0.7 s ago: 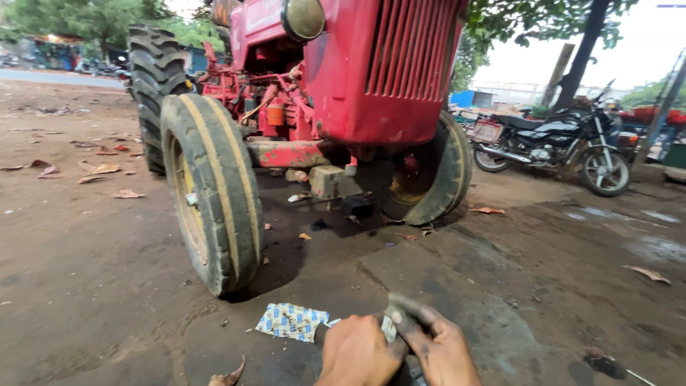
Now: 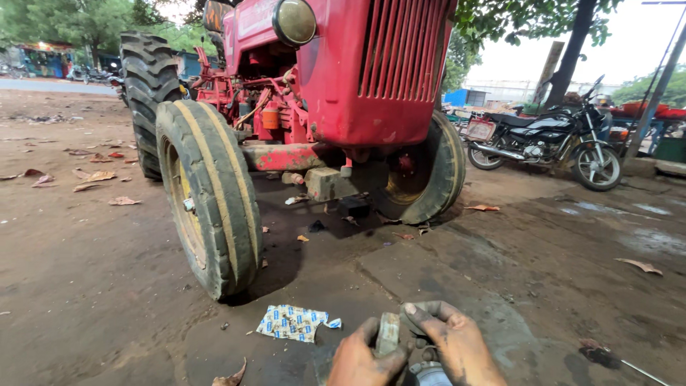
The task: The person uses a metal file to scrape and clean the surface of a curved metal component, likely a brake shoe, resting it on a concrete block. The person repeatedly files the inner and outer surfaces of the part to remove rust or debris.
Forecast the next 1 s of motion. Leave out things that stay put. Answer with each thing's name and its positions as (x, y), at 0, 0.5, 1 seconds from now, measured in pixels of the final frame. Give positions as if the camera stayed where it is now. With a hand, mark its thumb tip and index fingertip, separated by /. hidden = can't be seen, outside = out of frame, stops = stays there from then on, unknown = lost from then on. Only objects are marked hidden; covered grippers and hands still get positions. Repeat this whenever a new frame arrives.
flat grey abrasive file: (388, 333) (398, 343) (398, 340)
curved dark metal component: (427, 366) (423, 376) (422, 380)
right hand: (413, 314)/(412, 316) (404, 312)/(409, 316) (403, 305)/(393, 309)

